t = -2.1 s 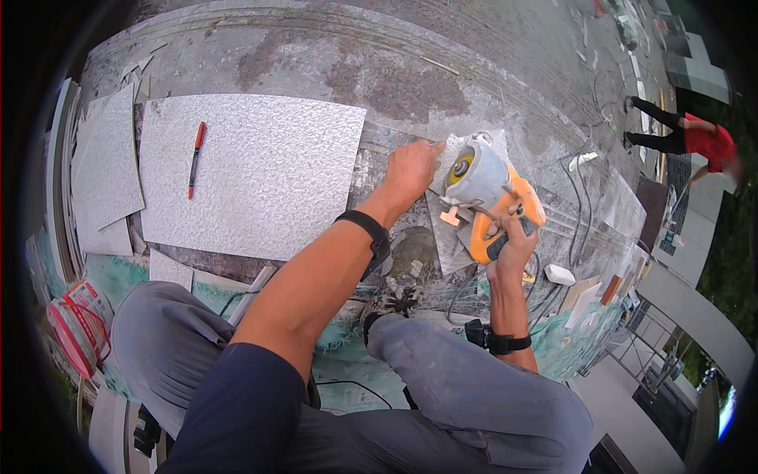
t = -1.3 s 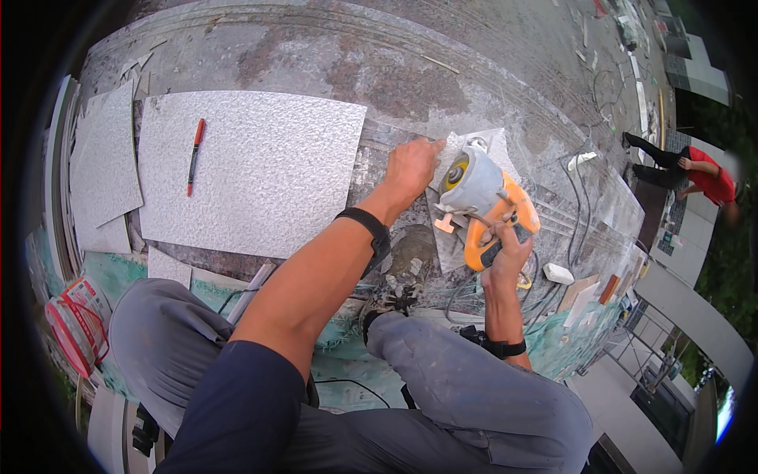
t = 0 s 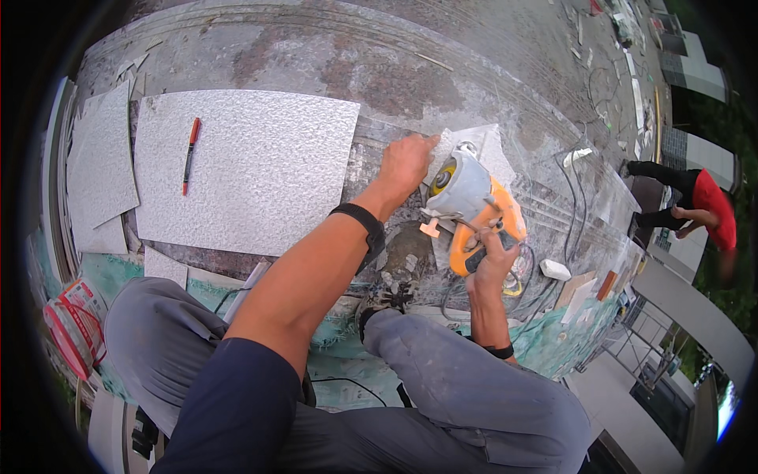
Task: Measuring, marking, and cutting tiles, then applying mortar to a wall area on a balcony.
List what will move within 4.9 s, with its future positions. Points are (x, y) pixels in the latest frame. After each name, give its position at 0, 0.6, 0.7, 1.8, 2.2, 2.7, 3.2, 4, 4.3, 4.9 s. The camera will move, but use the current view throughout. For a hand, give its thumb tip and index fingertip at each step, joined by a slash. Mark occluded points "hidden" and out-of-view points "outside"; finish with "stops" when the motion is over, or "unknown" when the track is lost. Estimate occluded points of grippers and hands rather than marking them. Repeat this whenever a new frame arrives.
orange and grey electric tile cutter: (474, 205) (513, 244) (516, 250) (539, 283) (538, 252) stops
red and black marker pen: (189, 155) (189, 155) (189, 155) (189, 155) (189, 155) (189, 155) (241, 302) (358, 275) (372, 246) (475, 233)
rectangular white textured tile: (166, 268) (166, 268) (166, 268) (166, 268) (166, 268) (140, 337) (133, 353) (115, 91) outside (465, 119)
small white cut tile piece: (436, 156) (452, 150) (452, 152) (88, 264) (104, 280) hidden hidden hidden hidden hidden
left hand: (428, 158)/(436, 139) (454, 137)/(455, 117) (457, 134)/(457, 115) (82, 247)/(86, 242) (101, 273)/(95, 267) (156, 325)/(130, 310) (137, 340)/(136, 337) unknown
right hand: (484, 230)/(494, 221) (549, 276)/(549, 262) (552, 280)/(552, 266) (572, 290)/(565, 285) (552, 313)/(570, 302) (172, 252)/(151, 246) (217, 320)/(209, 316) (375, 301)/(371, 296) (410, 275)/(410, 261) (505, 234)/(502, 237)

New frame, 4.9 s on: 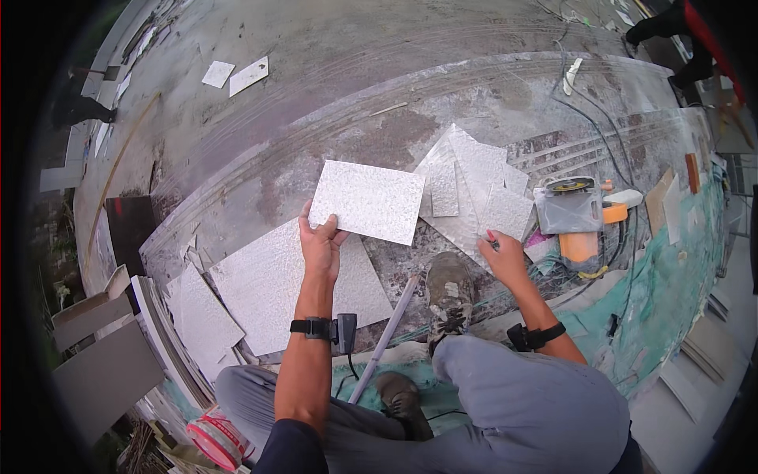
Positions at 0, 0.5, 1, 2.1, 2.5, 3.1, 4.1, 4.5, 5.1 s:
red and black marker pen: (493, 244) (438, 203) (466, 197) (492, 222) (510, 220) (473, 257) (453, 254) (487, 238) (470, 204)
small red marker cap: hidden hidden hidden hidden hidden (477, 282) hidden hidden (361, 281)
measuring tape strip: (379, 350) (379, 350) (379, 350) (379, 350) (379, 350) (404, 286) (415, 251) (355, 260) (330, 303)
rectangular white textured tile: (367, 201) (335, 209) (368, 210) (402, 191) (454, 198) (441, 210) (441, 210) (441, 210) (437, 215)
narrow white tile offcut: (444, 190) (435, 185) (432, 115) (421, 86) stops
left hand: (331, 217)/(312, 203) (307, 232)/(286, 220) (340, 230)/(317, 219) (375, 211)/(347, 196) (417, 238)/(405, 221) (400, 304)/(399, 285) (408, 274)/(402, 277) (358, 277)/(347, 276) (328, 252)/(335, 264)
right hand: (478, 244)/(485, 245) (435, 217)/(452, 180) (457, 198)/(476, 169) (481, 227)/(477, 228) (500, 222)/(510, 209) (468, 247)/(458, 244) (434, 250)/(425, 265) (467, 232)/(458, 245) (455, 220)/(461, 190)

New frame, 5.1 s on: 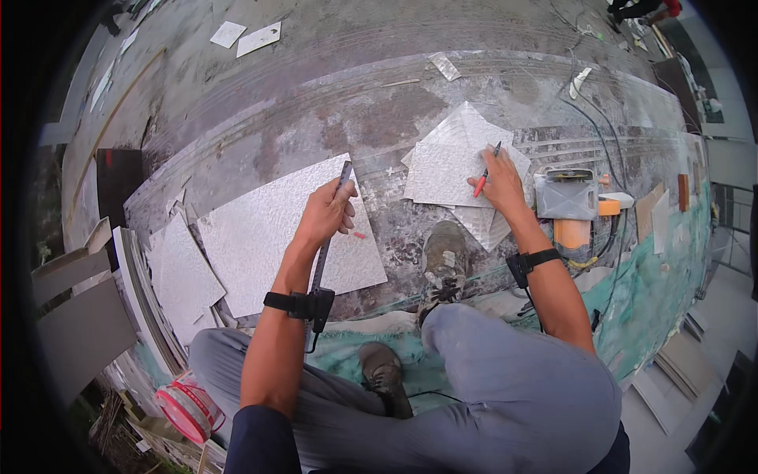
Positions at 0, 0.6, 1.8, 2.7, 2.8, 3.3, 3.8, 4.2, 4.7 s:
red and black marker pen: (487, 171) (496, 150) (619, 98) (523, 123) (521, 121) (514, 99) (489, 145) (475, 144) (476, 143)
measuring tape strip: (322, 258) (309, 252) outside (358, 84) (342, 73) (228, 11) (297, 100) (315, 110) (304, 138)
left hand: (351, 182)/(353, 198) (369, 151)/(370, 180) (330, 34)/(310, 45) (483, 112)/(477, 115) (482, 111)/(475, 113) (461, 82)/(449, 82) (419, 130)/(415, 130) (423, 130)/(420, 131) (414, 143)/(408, 146)
right hand: (474, 180)/(485, 152) (468, 142)/(475, 128) (619, 79)/(620, 77) (506, 106)/(506, 104) (503, 104)/(503, 101) (491, 80)/(492, 82) (474, 135)/(473, 128) (461, 136)/(463, 131) (463, 135)/(467, 123)

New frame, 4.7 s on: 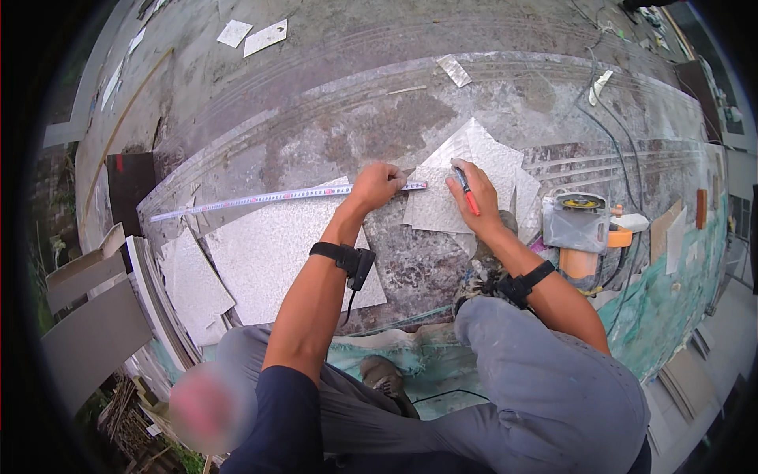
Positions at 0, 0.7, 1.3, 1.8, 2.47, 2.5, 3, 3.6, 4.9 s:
red and black marker pen: (465, 188) (468, 198) (470, 193) (462, 189) (452, 189) (453, 189) (454, 190) (453, 189) (443, 223)
measuring tape strip: (284, 196) (304, 226) (302, 178) (315, 165) (294, 169) (294, 169) (295, 170) (298, 171) (291, 197)
left hand: (404, 181)/(398, 183) (408, 222)/(400, 225) (409, 175)/(406, 174) (411, 168)/(408, 166) (409, 170)/(406, 168) (409, 170)/(406, 168) (410, 170)/(406, 168) (409, 169)/(407, 167) (406, 198)/(406, 195)
right hand: (451, 180)/(457, 165) (454, 190)/(460, 173) (454, 185)/(459, 173) (442, 180)/(447, 172) (438, 184)/(442, 175) (438, 184)/(442, 175) (439, 185)/(442, 175) (438, 183)/(442, 174) (430, 217)/(434, 208)

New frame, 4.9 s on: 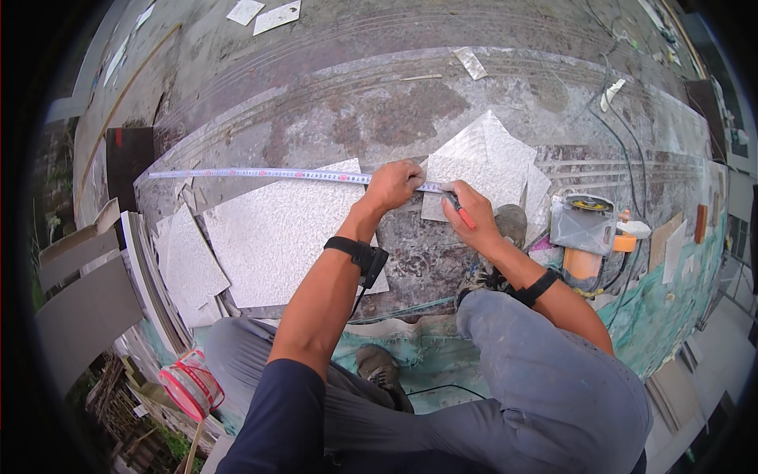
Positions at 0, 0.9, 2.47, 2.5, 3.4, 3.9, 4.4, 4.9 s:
red and black marker pen: (458, 209) (461, 200) (466, 240) (471, 238) (449, 240) (449, 229) (451, 225) (512, 185)
small red marker cap: hidden hidden (360, 252) (360, 252) (384, 248) (401, 246) (408, 244) hidden
measuring tape strip: (296, 173) (297, 170) (259, 217) (255, 217) (288, 255) (295, 235) (292, 228) (260, 203)
left hand: (419, 181)/(418, 178) (418, 175)/(417, 172) (381, 218)/(379, 216) (374, 213)/(371, 212) (379, 250)/(369, 243) (399, 253)/(393, 240) (406, 253)/(400, 243) (430, 231)/(425, 214)
right hand: (446, 202)/(450, 193) (449, 193)/(454, 184) (448, 240)/(451, 233) (454, 238)/(456, 231) (426, 252)/(423, 249) (432, 238)/(429, 236) (434, 230)/(431, 233) (485, 169)/(467, 165)

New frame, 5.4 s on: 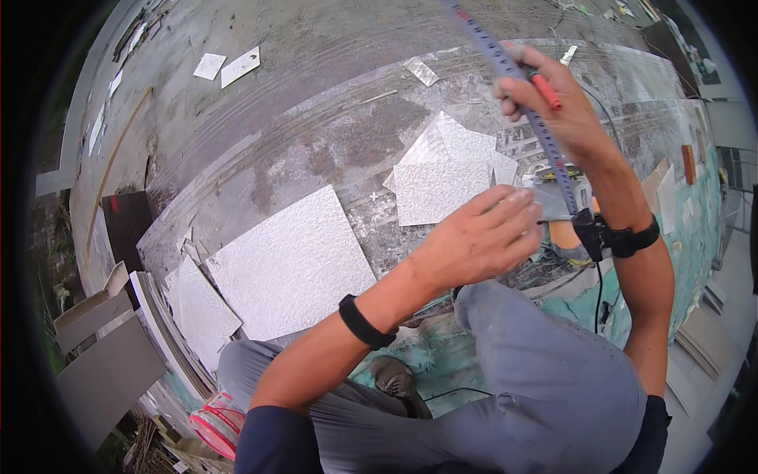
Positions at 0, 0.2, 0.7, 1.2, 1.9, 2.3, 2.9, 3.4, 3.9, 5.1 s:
orange and grey electric tile cutter: (559, 211) (559, 211) (559, 211) (559, 211) (540, 234) (518, 238) (443, 191) (421, 199) (420, 203) (417, 206)
red and black marker pen: (537, 82) (664, 198) (576, 331) hidden hidden hidden hidden hidden hidden hidden
measuring tape strip: (503, 65) (656, 146) (623, 263) (611, 287) hidden hidden hidden hidden hidden hidden
rectangular white textured tile: (441, 192) (445, 194) (414, 201) (445, 194) (433, 200) (437, 202) (430, 209) (420, 217) stops
left hand: (514, 237)/(522, 227) (408, 193)/(398, 196) (382, 231)/(377, 235) (404, 208)/(398, 213) (390, 221)/(382, 220) (394, 225)/(385, 218) (393, 232)/(383, 210) (386, 238)/(379, 219) stops
right hand: (499, 80)/(494, 75) (648, 181)/(645, 184) (576, 325)/(579, 336) (624, 243)/(631, 233) (577, 245)/(574, 230) (554, 250)/(546, 236) (452, 207)/(456, 191) (428, 214)/(433, 202) (428, 218)/(431, 209) (425, 223)/(428, 211)

